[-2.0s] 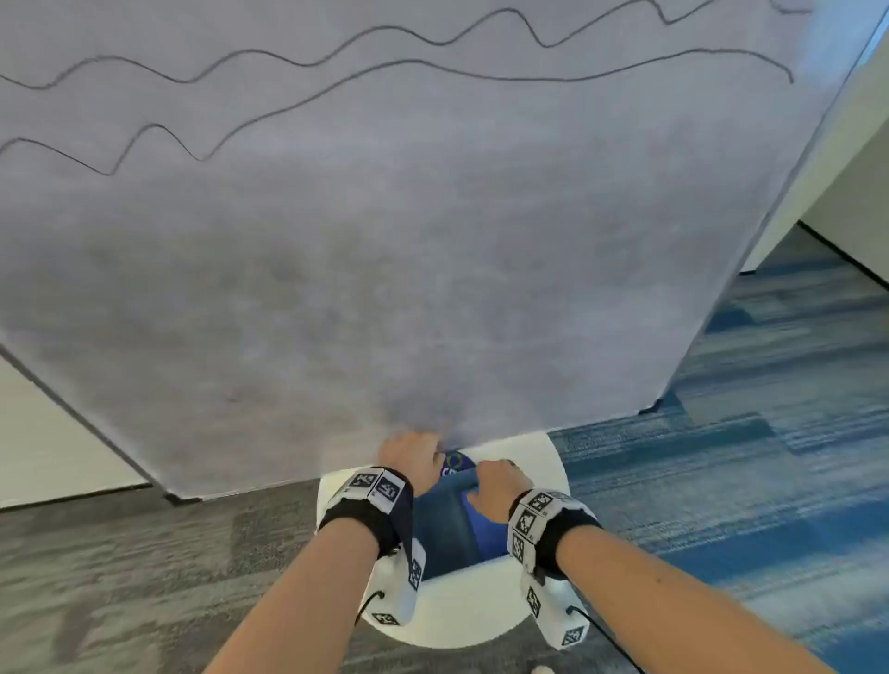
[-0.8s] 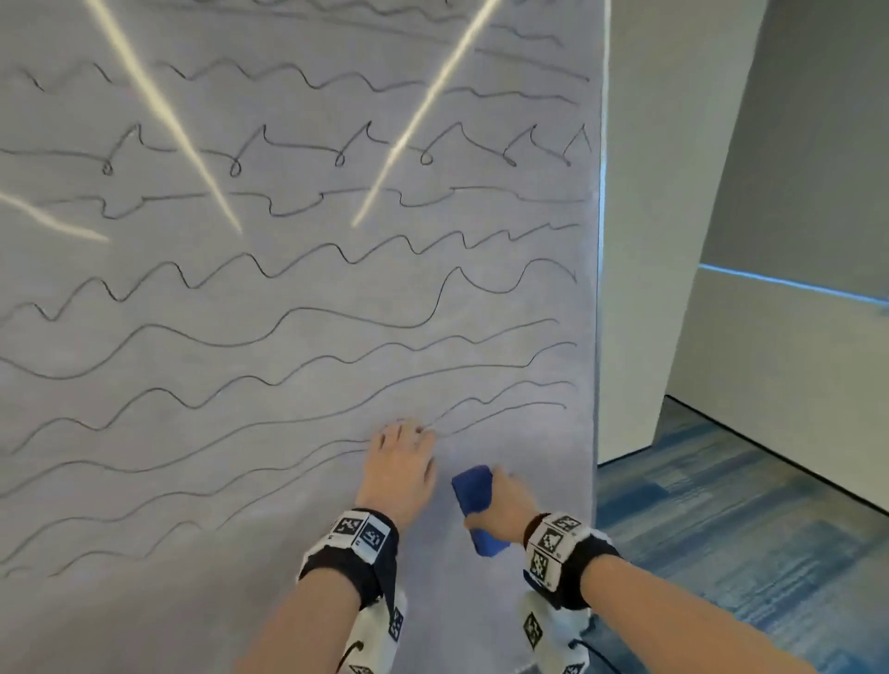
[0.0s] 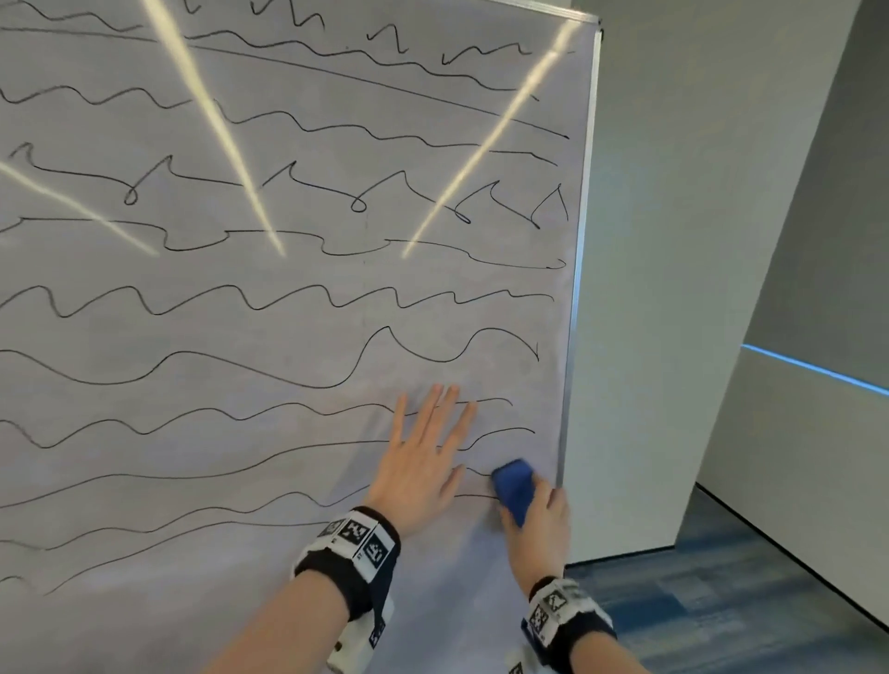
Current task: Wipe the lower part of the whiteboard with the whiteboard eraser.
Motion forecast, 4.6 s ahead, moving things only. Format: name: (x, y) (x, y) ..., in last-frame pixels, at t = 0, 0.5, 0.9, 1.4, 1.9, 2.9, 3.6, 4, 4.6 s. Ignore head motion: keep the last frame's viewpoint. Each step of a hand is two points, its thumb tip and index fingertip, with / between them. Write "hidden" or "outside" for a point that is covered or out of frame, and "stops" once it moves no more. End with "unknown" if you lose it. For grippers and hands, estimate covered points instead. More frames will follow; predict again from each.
blue whiteboard eraser: (517, 492) (500, 528) (485, 525) (494, 508) (478, 482) (408, 524) (370, 504) (401, 494) (408, 494)
left hand: (461, 463)/(465, 402) (471, 468)/(475, 407) (442, 472)/(442, 412) (427, 472)/(426, 410) (401, 491)/(402, 423) (348, 504)/(357, 442) (319, 518)/(329, 454) (383, 566)/(391, 478) (379, 530)/(434, 493)
right hand: (494, 535)/(523, 495) (491, 580)/(507, 520) (485, 576)/(485, 510) (498, 553)/(491, 491) (486, 523)/(477, 468) (423, 566)/(400, 510) (379, 542)/(361, 489) (398, 534)/(401, 479) (461, 512)/(464, 460)

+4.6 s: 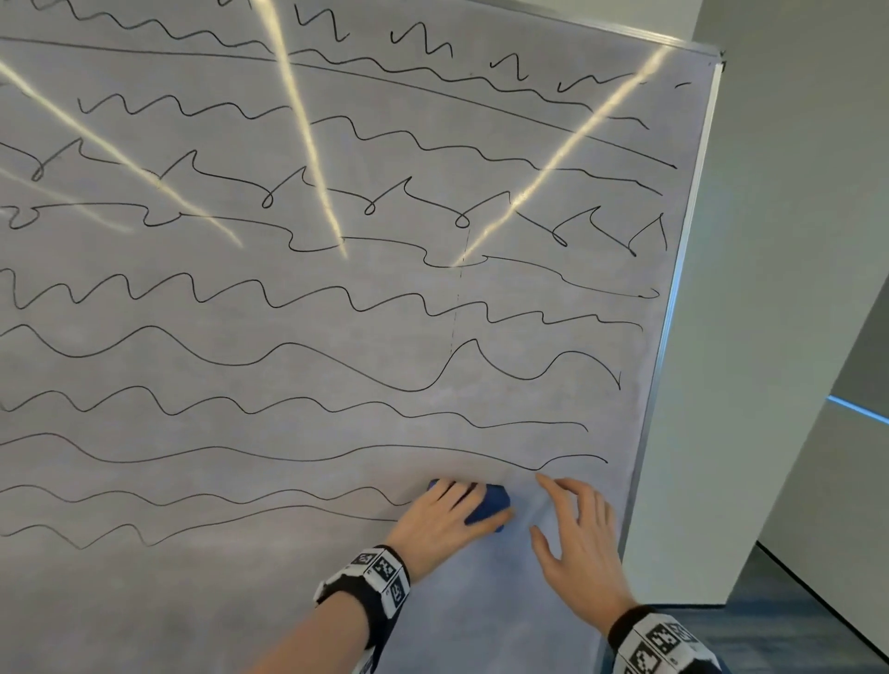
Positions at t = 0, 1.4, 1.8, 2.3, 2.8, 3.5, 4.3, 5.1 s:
blue whiteboard eraser: (476, 504) (341, 519) (442, 532) (285, 512) (264, 512) (201, 511) (97, 497) (98, 512)
left hand: (445, 535)/(502, 508) (306, 542)/(359, 519) (396, 587)/(451, 545) (236, 545)/(304, 498) (216, 544)/(283, 502) (154, 538)/(222, 497) (38, 518)/(130, 474) (11, 570)/(119, 510)
right hand: (532, 531)/(539, 479) (453, 543)/(466, 495) (492, 543)/(500, 495) (381, 492)/(390, 452) (322, 492)/(336, 451) (266, 500)/(284, 462) (190, 480)/(209, 437) (136, 494)/(161, 450)

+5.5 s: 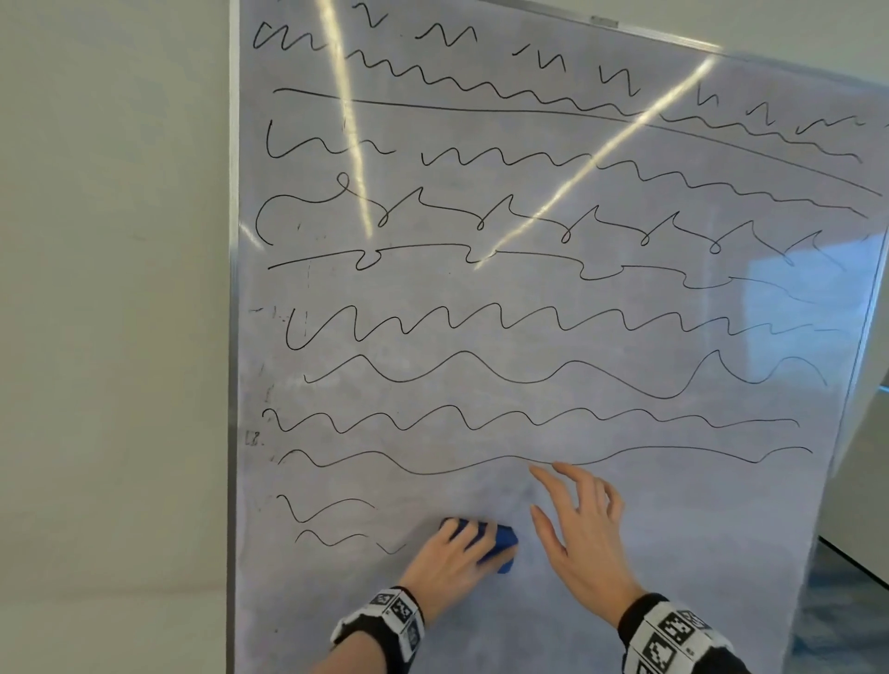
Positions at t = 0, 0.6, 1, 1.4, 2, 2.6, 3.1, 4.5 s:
blue whiteboard eraser: (482, 543) (392, 570) (375, 536) (344, 509) (322, 514) (310, 493) (300, 442) (339, 442)
left hand: (469, 565)/(497, 550) (369, 587)/(411, 568) (323, 590)/(396, 537) (291, 554)/(359, 499) (288, 583)/(331, 490) (273, 558)/(310, 467) (279, 503)/(291, 420) (301, 505)/(338, 422)
right hand: (542, 503)/(535, 469) (461, 508)/(454, 470) (446, 501)/(443, 462) (416, 483)/(415, 444) (361, 494)/(359, 453) (361, 472)/(358, 431) (381, 460)/(379, 421) (409, 460)/(405, 421)

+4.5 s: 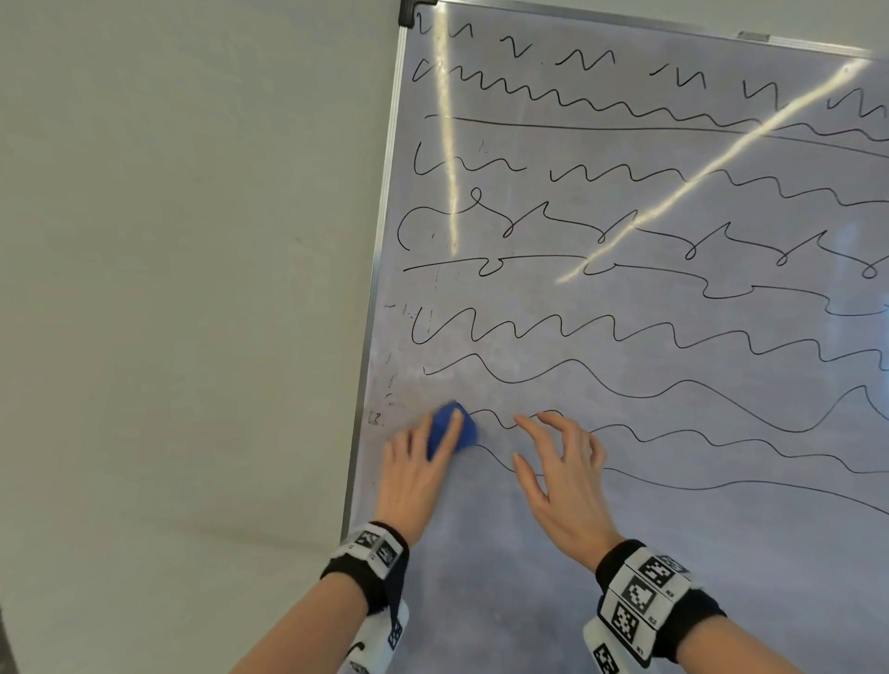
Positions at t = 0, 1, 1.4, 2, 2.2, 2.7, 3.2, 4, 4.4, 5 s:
blue whiteboard eraser: (447, 432) (495, 426) (477, 419) (539, 425) (575, 434) (534, 413) (500, 462) (609, 449) (577, 425) (631, 441)
left hand: (410, 484)/(449, 414) (455, 472)/(505, 414) (430, 467)/(483, 405) (503, 453)/(551, 416) (542, 460)/(587, 432) (497, 443)/(546, 401) (453, 487)/(513, 456) (565, 482)/(624, 445) (544, 457)/(587, 420) (587, 474)/(650, 434)
right hand: (520, 455)/(517, 419) (593, 447)/(591, 409) (605, 441)/(605, 402) (637, 443)/(634, 404) (654, 444)/(652, 406) (626, 441)/(624, 402) (650, 454)/(648, 416) (703, 445)/(700, 407) (718, 440)/(711, 402) (764, 446)/(754, 408)

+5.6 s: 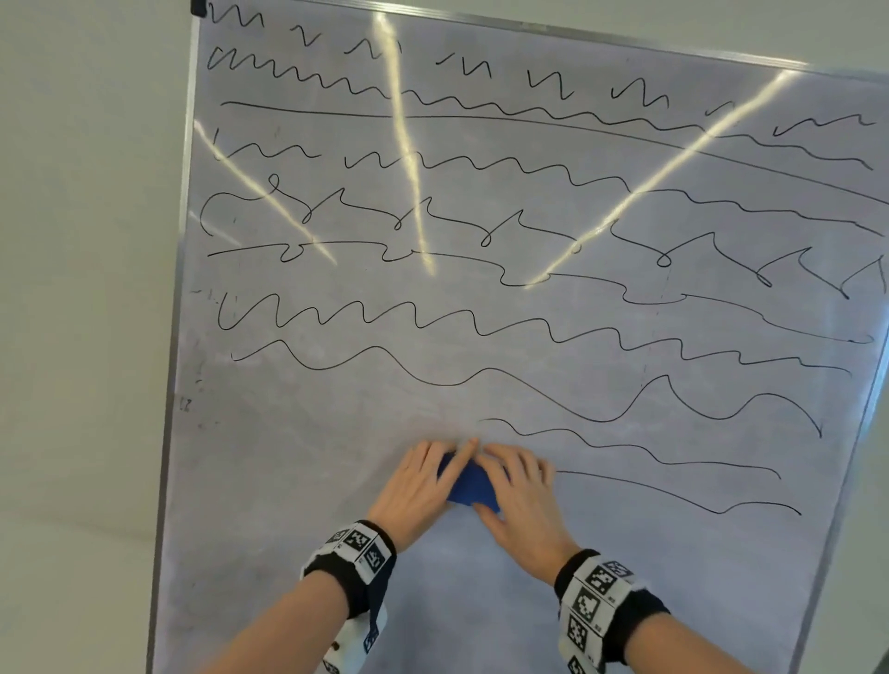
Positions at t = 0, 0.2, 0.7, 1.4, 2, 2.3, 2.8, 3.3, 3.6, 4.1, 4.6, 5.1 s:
blue whiteboard eraser: (472, 479) (455, 474) (474, 449) (508, 439) (494, 494) (517, 478) (635, 464) (654, 465) (547, 469) (591, 462) (726, 466) (750, 476)
left hand: (443, 504)/(468, 439) (440, 497)/(455, 433) (447, 440)/(443, 385) (478, 441)/(474, 390) (488, 438)/(486, 388) (469, 442)/(467, 392) (500, 452)/(498, 402) (520, 458)/(517, 409) (534, 457)/(534, 409) (561, 446)/(560, 398) (605, 452)/(599, 402) (667, 466)/(655, 417)
right hand: (474, 514)/(474, 461) (457, 512)/(461, 467) (482, 483)/(480, 431) (523, 472)/(516, 421) (523, 534)/(493, 476) (541, 521)/(521, 462) (636, 489)/(653, 449) (650, 501)/(670, 452) (558, 514)/(552, 453) (597, 513)/(602, 451) (713, 505)/(746, 458) (743, 516)/(772, 465)

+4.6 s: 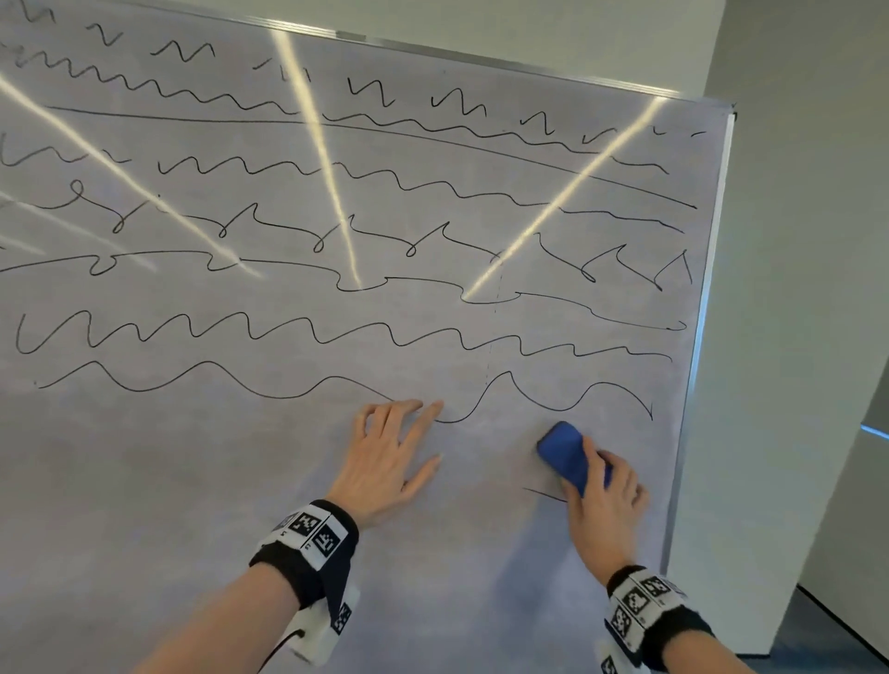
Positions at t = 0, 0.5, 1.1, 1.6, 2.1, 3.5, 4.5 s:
blue whiteboard eraser: (572, 456) (595, 463) (615, 499) (589, 497) (545, 495) (611, 425) (561, 437)
left hand: (437, 452)/(436, 402) (497, 460)/(492, 413) (529, 472)/(522, 424) (546, 476)/(539, 428) (543, 474)/(535, 427) (572, 460)/(566, 414) (541, 443)/(533, 397)
right hand: (565, 495)/(586, 446) (593, 503)/(610, 450) (637, 550)/(623, 484) (609, 542)/(596, 480) (568, 533)/(549, 475) (603, 449)/(633, 415) (560, 469)/(576, 421)

